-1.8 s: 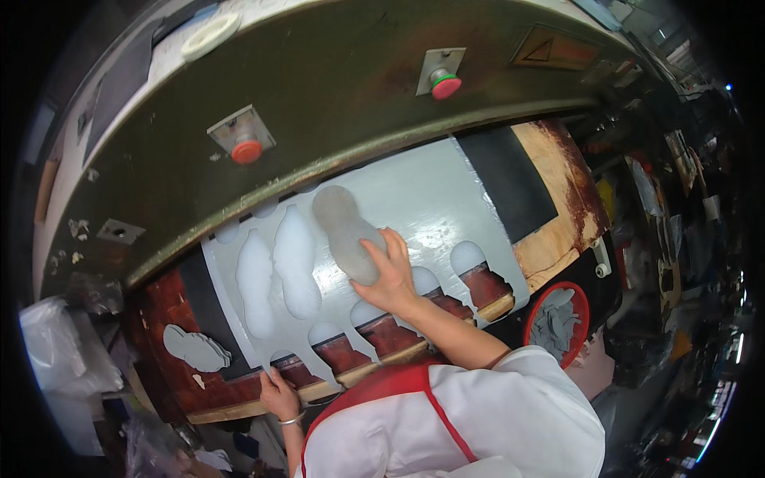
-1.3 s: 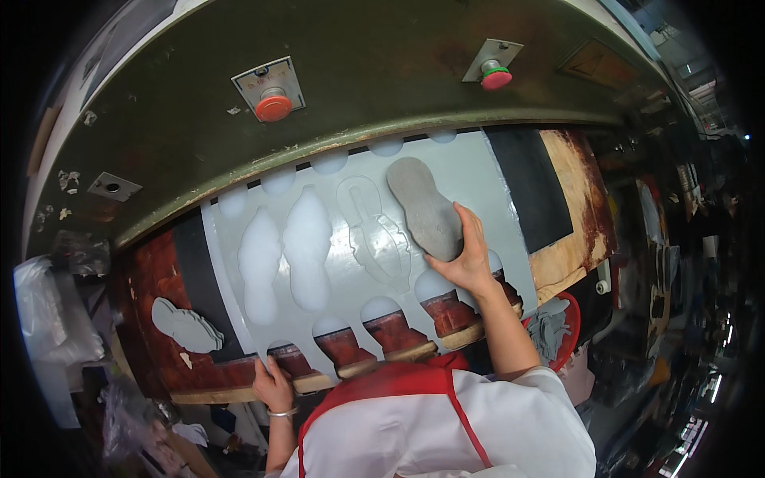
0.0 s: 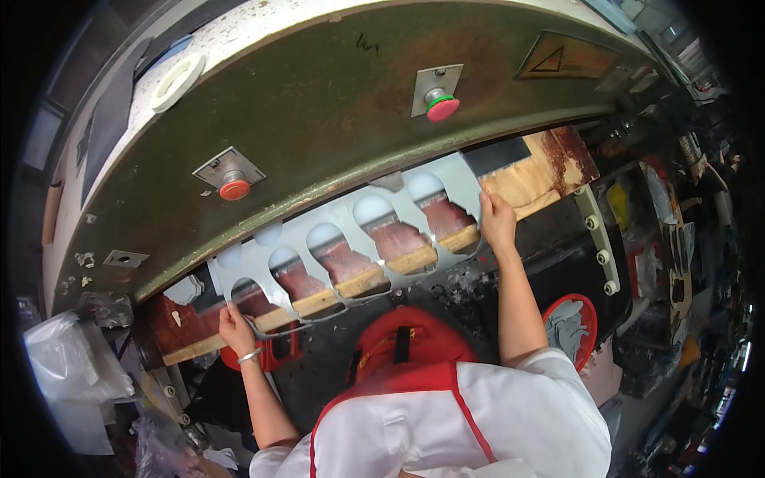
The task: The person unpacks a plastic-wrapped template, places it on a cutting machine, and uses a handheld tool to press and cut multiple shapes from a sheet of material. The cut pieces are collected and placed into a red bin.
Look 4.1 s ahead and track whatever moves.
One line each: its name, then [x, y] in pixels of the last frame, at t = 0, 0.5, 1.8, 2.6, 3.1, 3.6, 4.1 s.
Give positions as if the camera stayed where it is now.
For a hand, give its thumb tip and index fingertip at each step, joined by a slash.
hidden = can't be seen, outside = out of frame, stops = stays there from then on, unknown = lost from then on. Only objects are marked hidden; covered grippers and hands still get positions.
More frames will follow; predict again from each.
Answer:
sole-shaped cutting die: [388, 183] [390, 209] hidden hidden [506, 291] [506, 291] [475, 262]
grey sheet with cut-out holes: [347, 245] [355, 259] [334, 204] [421, 228] stops
sliding wooden press table: [544, 167] [565, 211] [522, 150] [527, 129] [543, 153] [559, 189] [565, 201]
left hand: [230, 305]/[240, 319] [260, 344]/[266, 346] [205, 251]/[202, 255] [343, 241]/[333, 221] [371, 263]/[357, 242] [362, 270]/[345, 248] [316, 280]/[292, 266]
right hand: [482, 200]/[484, 206] [395, 252]/[415, 214] [380, 93]/[462, 60] [620, 457]/outside [637, 413]/[631, 436] [653, 368]/[653, 392] [422, 261]/[440, 232]

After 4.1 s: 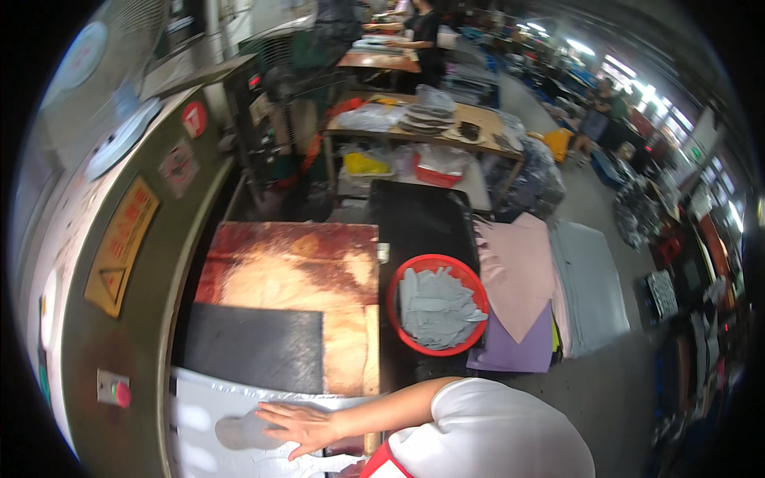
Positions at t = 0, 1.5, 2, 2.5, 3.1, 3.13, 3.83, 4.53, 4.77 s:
sole-shaped cutting die: [251, 431] [337, 317] stops
grey sheet with cut-out holes: [239, 440] outside outside outside outside outside outside outside outside
bunch of grey cut pieces: hidden [244, 475] [337, 474] [322, 468] outside outside outside outside outside
left hand: outside outside [374, 467]/[331, 453] [342, 471]/[328, 449] outside outside outside outside outside
right hand: [292, 443]/[268, 421] [349, 400]/[335, 385] [322, 438]/[358, 443] [321, 438]/[351, 437] outside outside outside outside outside

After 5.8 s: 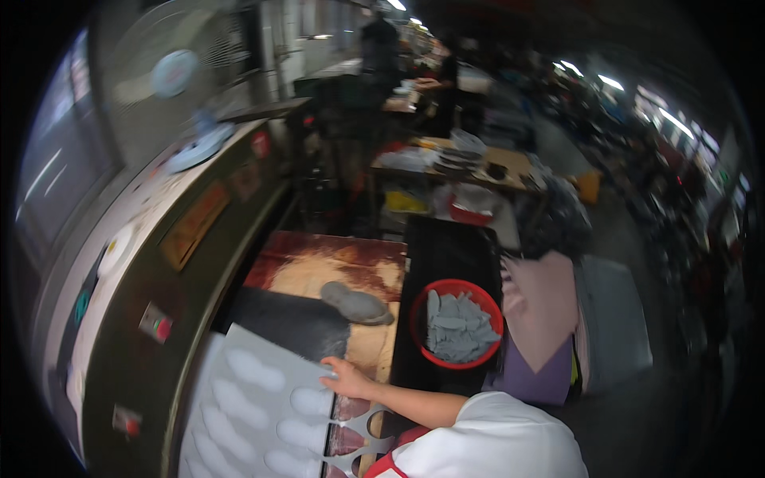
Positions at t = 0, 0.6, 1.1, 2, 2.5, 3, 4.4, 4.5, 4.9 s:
grey sheet with cut-out holes: [269, 418] [367, 391] [434, 425] [654, 434] hidden outside hidden hidden hidden
plain glossy grey sheet: [613, 323] [613, 323] [613, 323] [613, 323] [613, 323] [613, 323] [613, 323] [613, 323] [592, 341]
left hand: outside [293, 459]/[282, 455] [385, 447]/[387, 432] outside/[647, 475] [622, 439]/[624, 438] [661, 421]/[659, 422] [603, 394]/[600, 394] [602, 406]/[598, 407] [583, 388]/[580, 389]
right hand: [320, 380]/[323, 361] [431, 409]/[428, 409] [541, 443]/[539, 432] [678, 455]/[680, 441] unknown

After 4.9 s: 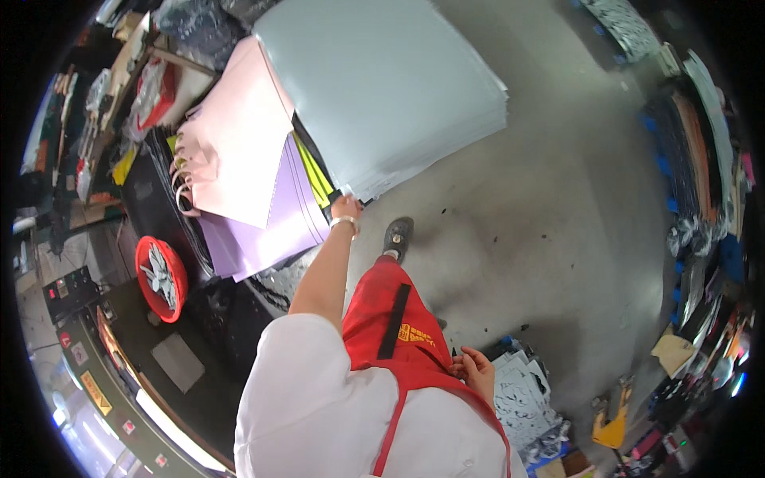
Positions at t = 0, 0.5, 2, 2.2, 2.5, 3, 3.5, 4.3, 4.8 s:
plain glossy grey sheet: [377, 90] [383, 99] [441, 178] [427, 171] [290, 277] [204, 344] [136, 414] [194, 405] [194, 424]
left hand: [351, 199]/[353, 198] [345, 183]/[345, 191] [444, 446]/[442, 415] [316, 469]/[269, 473] [297, 453]/[264, 465] [277, 434]/[282, 430] [241, 458]/[246, 454] [239, 468]/[240, 464] [215, 470]/[217, 468]
right hand: [465, 356]/[461, 349] [483, 330]/[479, 324] [565, 270]/[548, 233] [600, 334]/[565, 285] outside [118, 419]/[119, 436] outside [150, 363]/[148, 355] [136, 392]/[132, 385]

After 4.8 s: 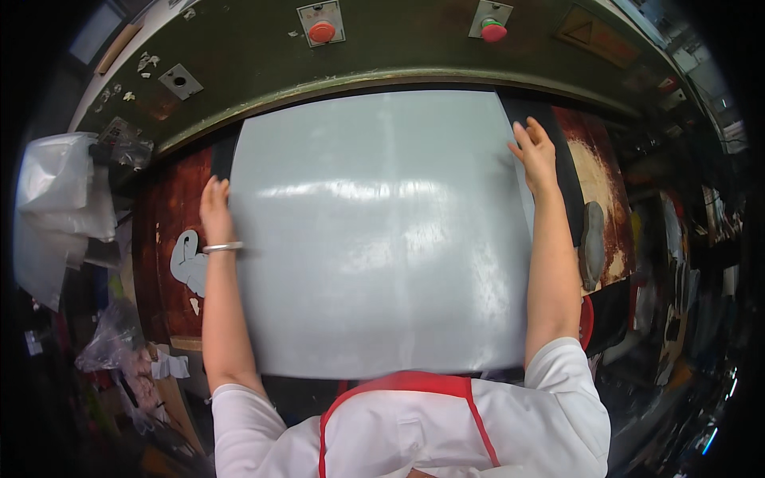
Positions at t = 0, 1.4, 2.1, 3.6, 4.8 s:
sole-shaped cutting die: [592, 245] [392, 192] [295, 157] [335, 130] [335, 130]
plain glossy grey sheet: [377, 239] [386, 162] [386, 162] [356, 129] [374, 165]
sliding wooden press table: [598, 203] [598, 203] [598, 203] [217, 214] [572, 166]
left hand: [230, 187]/[230, 180] [306, 246]/[287, 224] [286, 208]/[270, 183] [294, 177]/[294, 177] [311, 198]/[305, 182]
right hand: [519, 138]/[527, 128] [408, 232]/[411, 185] [302, 197]/[313, 146] [352, 135]/[358, 108] [508, 49]/[516, 61]

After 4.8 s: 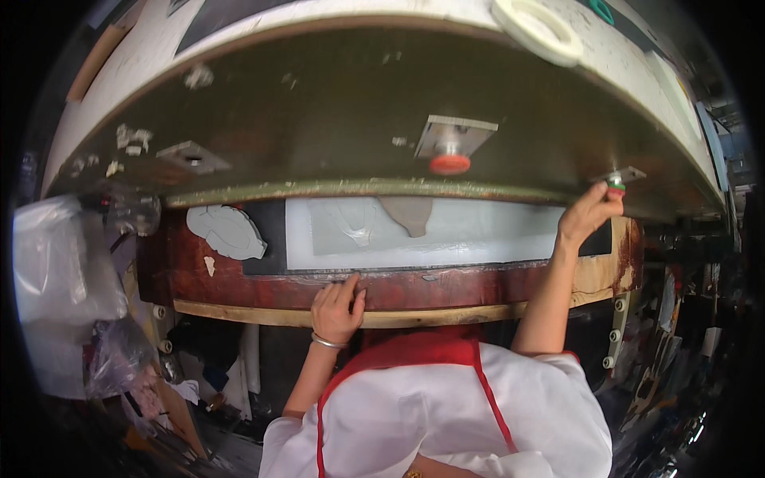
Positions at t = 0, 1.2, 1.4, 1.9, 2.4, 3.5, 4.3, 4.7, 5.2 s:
sole-shaped cutting die: [408, 213] [389, 248] [426, 263] [445, 221] [445, 221] [496, 254] [480, 218] stops
sliding wooden press table: [604, 269] [609, 299] [611, 298] [613, 283] [606, 252] [613, 306] [620, 253] [605, 249] [616, 277]
left hand: [362, 293]/[357, 275] [363, 359]/[362, 358] [365, 371]/[364, 368] [359, 329]/[358, 329] [344, 264]/[343, 264] [364, 376]/[363, 375] [345, 279]/[345, 279] [338, 260]/[338, 261] [350, 328]/[351, 329]
right hand: [607, 184]/[606, 193] [382, 295]/[404, 258] [422, 317]/[452, 275] [531, 216]/[551, 205] [546, 208]/[567, 200] [485, 311]/[515, 272] [578, 182]/[585, 192] [489, 267]/[498, 257] [493, 266]/[518, 245]

